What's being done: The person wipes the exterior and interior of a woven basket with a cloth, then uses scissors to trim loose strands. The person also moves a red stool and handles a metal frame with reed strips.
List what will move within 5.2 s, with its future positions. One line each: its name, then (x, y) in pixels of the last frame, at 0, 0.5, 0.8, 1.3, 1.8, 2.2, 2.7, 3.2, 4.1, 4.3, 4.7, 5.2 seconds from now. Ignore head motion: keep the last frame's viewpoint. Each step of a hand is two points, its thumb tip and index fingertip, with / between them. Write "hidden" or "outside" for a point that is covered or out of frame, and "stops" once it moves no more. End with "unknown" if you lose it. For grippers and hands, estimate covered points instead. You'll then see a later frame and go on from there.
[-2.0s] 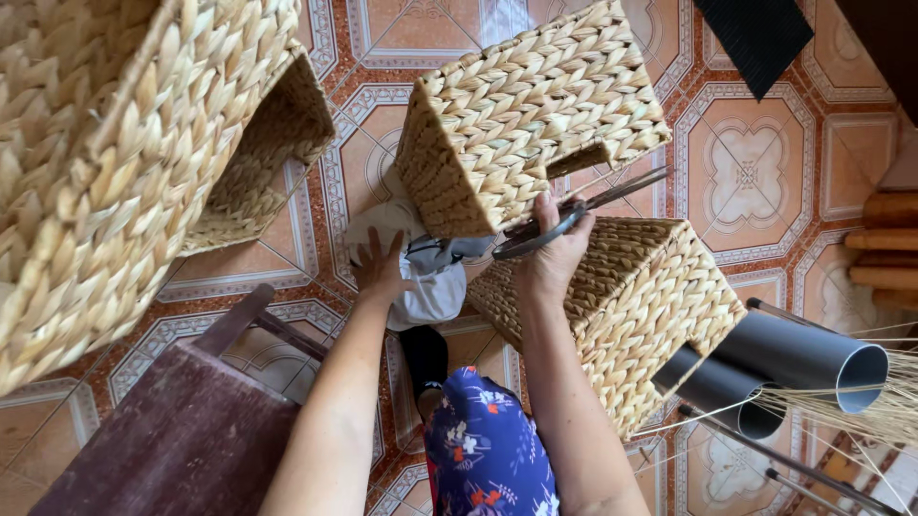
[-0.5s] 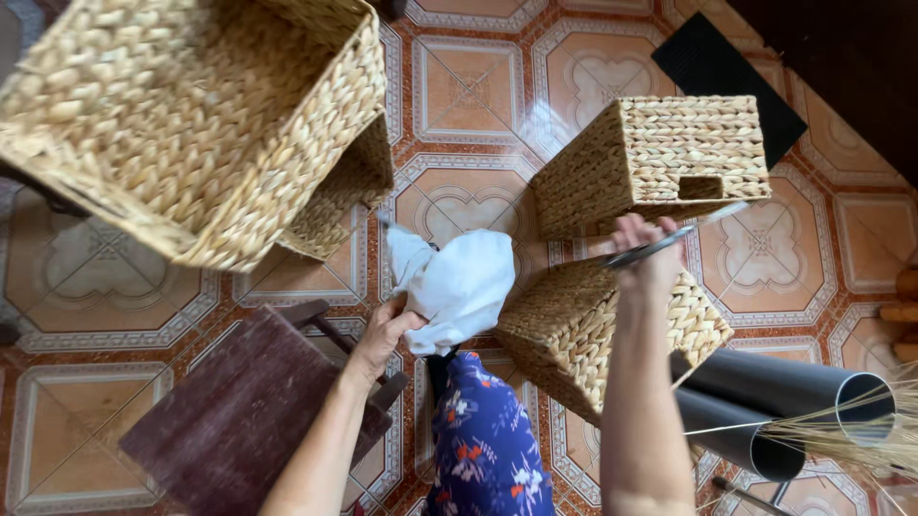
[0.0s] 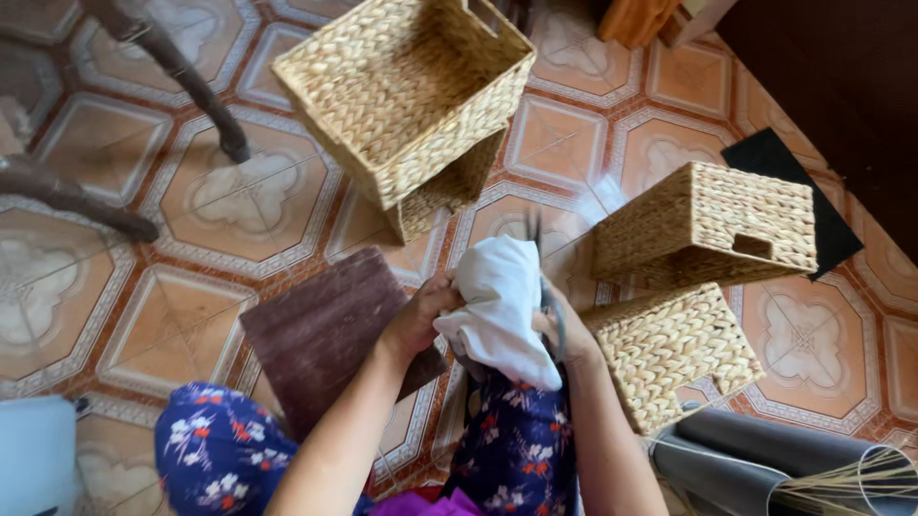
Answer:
white cloth: (499, 308) (403, 284) (390, 260) (899, 271) (835, 401) stops
scissors: (545, 287) (486, 342) (518, 344) outside (797, 319) (528, 203) (482, 164) (532, 203) (665, 384) (665, 426) (676, 401) outside
large woven basket: (404, 89) (404, 89) (404, 89) (404, 89) (404, 89) (395, 80) (389, 83) (456, 123) (589, 182) (582, 192) stops
small woven basket: (667, 355) (667, 355) (667, 355) (667, 355) (667, 355) (667, 355) (667, 355) (667, 355) (667, 355) (667, 355) (658, 342) (674, 431)
woven basket: (448, 186) (448, 186) (448, 186) (448, 186) (448, 186) (448, 186) (442, 194) (491, 226) (604, 287) stops
left hand: (460, 297)/(490, 275) (414, 348)/(447, 317) (463, 313)/(471, 294) (537, 297)/(530, 268) (414, 196)/(401, 181) (356, 162)/(305, 150) (371, 168)/(333, 139) (442, 199)/(409, 172) (557, 280)/(535, 254) (546, 316)/(534, 285) (539, 355)/(542, 331) (399, 351)/(399, 334)
right hand: (518, 316)/(512, 267) (497, 309)/(466, 304) (487, 343)/(515, 303) outside (781, 296)/(790, 301) (519, 188)/(517, 191) (485, 138)/(475, 139) (539, 182)/(524, 178) (650, 383)/(672, 369) (652, 440)/(682, 421) (660, 411)/(678, 411) outside

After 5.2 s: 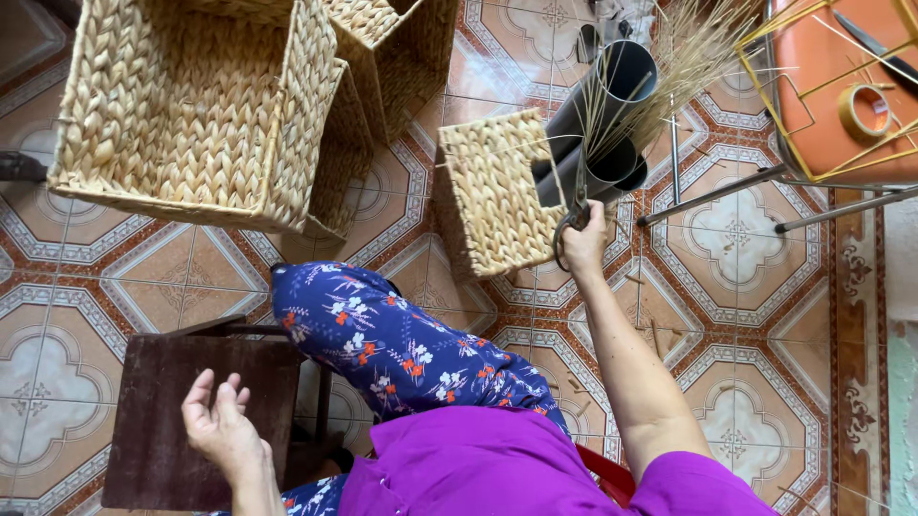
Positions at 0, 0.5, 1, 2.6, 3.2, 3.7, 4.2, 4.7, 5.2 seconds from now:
scissors: (578, 204) (516, 183) (522, 205) stops
dark wooden stool: (201, 419) (201, 419) (216, 420) (62, 405) (59, 460) (143, 476) (226, 493) (308, 509) (369, 467)
red plastic chair: (605, 473) (605, 473) (605, 473) outside outside (705, 441) (738, 427) (767, 415) (811, 433)
left hand: (226, 387)/(210, 377) (232, 435)/(218, 426) (163, 487)/(146, 507) outside outside unknown
right hand: (568, 223)/(576, 209) (521, 224)/(523, 173) (396, 283)/(384, 272) (662, 488)/(745, 471) outside outside outside outside outside

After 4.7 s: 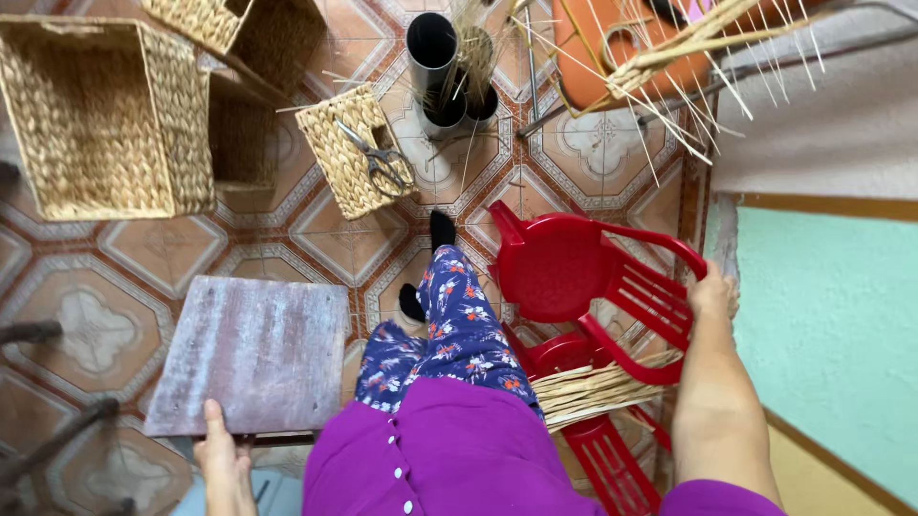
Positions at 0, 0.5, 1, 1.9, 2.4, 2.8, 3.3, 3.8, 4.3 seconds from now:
dark wooden stool: (251, 355) (294, 337) (378, 311) (384, 297) (379, 321) (385, 321) (410, 311) (436, 339) (423, 347)
red plastic chair: (581, 275) (608, 284) (520, 288) (520, 288) (524, 261) (506, 248) (500, 264) hidden hidden
left hand: (210, 395)/(206, 395) (274, 368)/(255, 377) (362, 344)/(355, 349) (431, 323)/(430, 324) (503, 275)/(501, 274) (504, 264)/(500, 263) (502, 275)/(493, 272) (455, 394)/(448, 392) (366, 493)/(362, 502)
right hand: (691, 271)/(703, 251) (636, 268)/(637, 258) (454, 219)/(444, 209) (413, 252)/(414, 249) (389, 259)/(379, 253) (388, 260)/(379, 253) (400, 264)/(391, 254) (430, 254)/(417, 255) (391, 342)/(375, 343)

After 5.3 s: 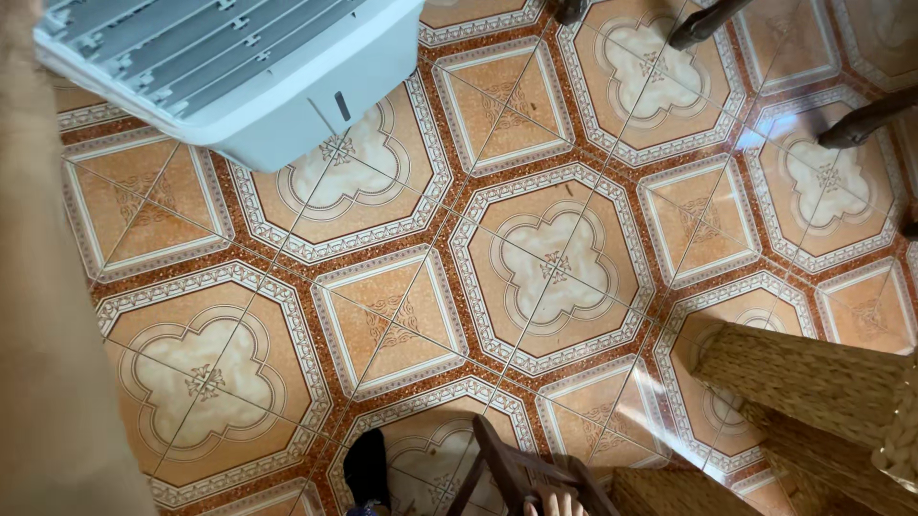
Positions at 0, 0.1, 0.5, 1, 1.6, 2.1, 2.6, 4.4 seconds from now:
dark wooden stool: (531, 480) (529, 480) (529, 478) (538, 486) outside outside outside outside
left hand: (51, 6)/outside (54, 25)/(16, 9) unknown
right hand: (525, 492)/(535, 482) (527, 492)/(536, 482) (528, 492)/(538, 483) (525, 496)/(534, 486) outside/(560, 495) outside outside outside

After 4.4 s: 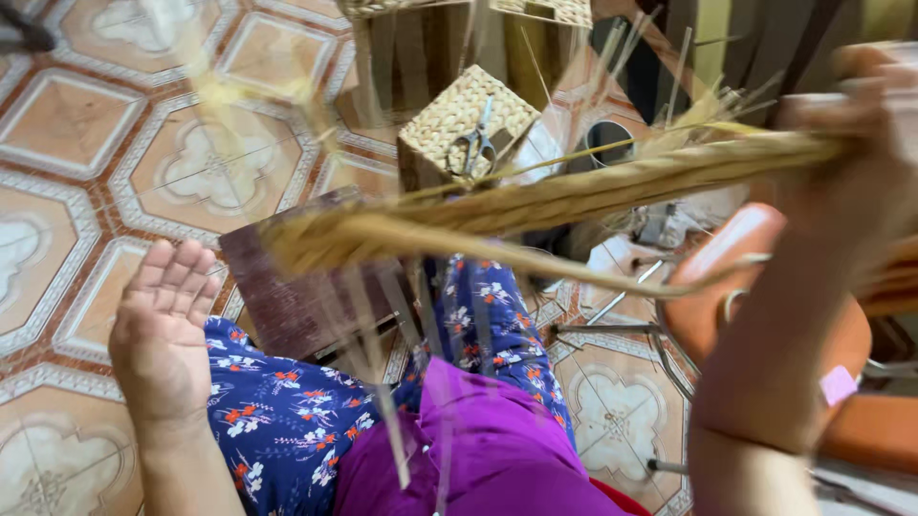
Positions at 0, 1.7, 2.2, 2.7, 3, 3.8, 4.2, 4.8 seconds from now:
small woven basket: (466, 136) (427, 64) (426, 77) stops
yellow metal frame with reed strips: (488, 186) hidden hidden (238, 260) (232, 258) (239, 250) (251, 233) (252, 230)
gray pipe holder with reeds: (602, 158) (602, 158) (602, 158) (563, 185) (565, 188) (508, 148) stops
right hand: (868, 76)/(852, 66) (429, 74)/(422, 81) (451, 124)/(446, 128) (559, 214)/(553, 228) (550, 213)/(540, 211) (470, 179)/(465, 187) (485, 231)/(491, 230) (497, 271)/(500, 273)

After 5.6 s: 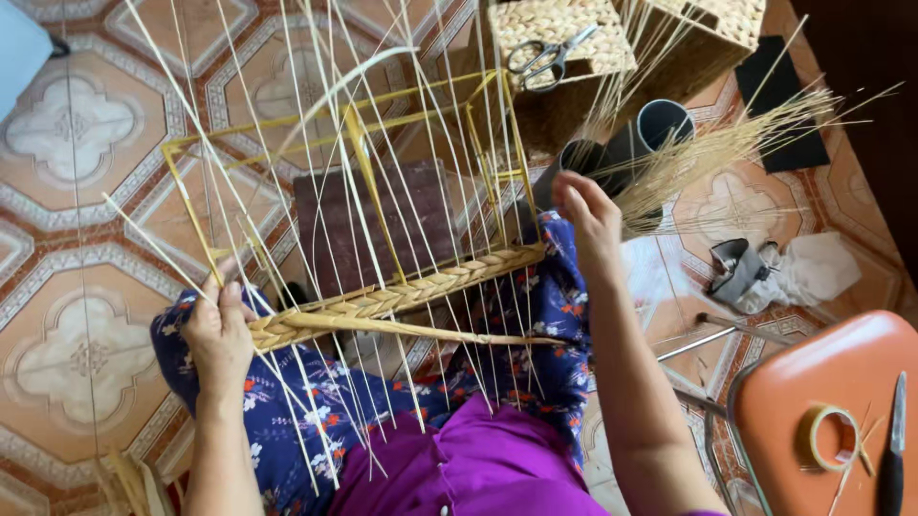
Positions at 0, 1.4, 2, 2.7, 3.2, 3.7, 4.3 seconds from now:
scissors: (552, 54) (552, 54) (552, 54) (552, 54) (552, 54) (552, 54) (543, 109)
small woven basket: (559, 60) (533, 99) (523, 95) stops
yellow metal frame with reed strips: (359, 208) (356, 209) (353, 211) (302, 231) (310, 217) (369, 213) (363, 220)
left hand: (230, 288)/(228, 264) (222, 281)/(218, 256) (217, 287)/(217, 265) (157, 349)/(154, 324) (175, 325)/(169, 300) (229, 292)/(227, 269) (229, 298)/(224, 272)
right hand: (570, 194)/(563, 181) (574, 142)/(571, 128) (538, 184)/(532, 175) (445, 218)/(441, 206) (499, 194)/(476, 186) (534, 234)/(525, 215) (551, 135)/(559, 113)

